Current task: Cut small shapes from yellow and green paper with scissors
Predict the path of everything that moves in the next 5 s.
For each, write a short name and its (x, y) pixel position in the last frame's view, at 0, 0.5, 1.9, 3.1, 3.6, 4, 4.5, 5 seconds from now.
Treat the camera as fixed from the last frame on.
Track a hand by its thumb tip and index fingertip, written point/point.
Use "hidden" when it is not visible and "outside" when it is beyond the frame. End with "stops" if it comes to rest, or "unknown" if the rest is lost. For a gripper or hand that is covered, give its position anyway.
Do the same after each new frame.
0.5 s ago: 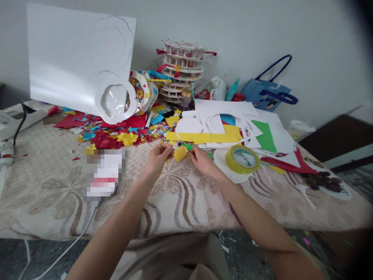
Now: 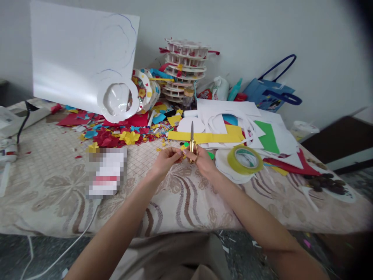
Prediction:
gold-handled scissors: (192, 145) (193, 145) (188, 154) (185, 159) stops
left hand: (185, 153)/(182, 154) (187, 157)/(184, 161) (178, 147)/(174, 148) (177, 146)/(174, 149) (176, 147)/(175, 149) (177, 147)/(175, 149) stops
right hand: (184, 151)/(186, 153) (185, 151)/(188, 154) (185, 158)/(189, 168) (179, 162)/(188, 170) (178, 162)/(187, 169) (179, 161)/(188, 170) (181, 162)/(190, 170) (184, 163)/(193, 170)

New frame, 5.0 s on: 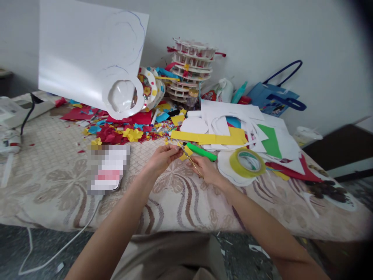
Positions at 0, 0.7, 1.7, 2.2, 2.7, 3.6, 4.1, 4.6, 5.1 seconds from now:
small yellow paper piece: (181, 153) (182, 153) (182, 154) (181, 153) (181, 151) (178, 150) (179, 151) (178, 150) (171, 145)
left hand: (181, 149)/(179, 149) (178, 152)/(179, 151) (179, 152)/(179, 152) (179, 152)/(178, 152) (180, 150)/(177, 151) (177, 146)/(177, 147) (178, 147)/(179, 148) (176, 147)/(178, 148) (170, 141)/(169, 141)
right hand: (187, 163)/(196, 170) (189, 165)/(197, 171) (189, 164)/(199, 170) (189, 165)/(201, 170) (194, 164)/(200, 171) (190, 170)/(203, 173) (189, 170)/(203, 173) (187, 169)/(198, 173) (189, 167)/(199, 170)

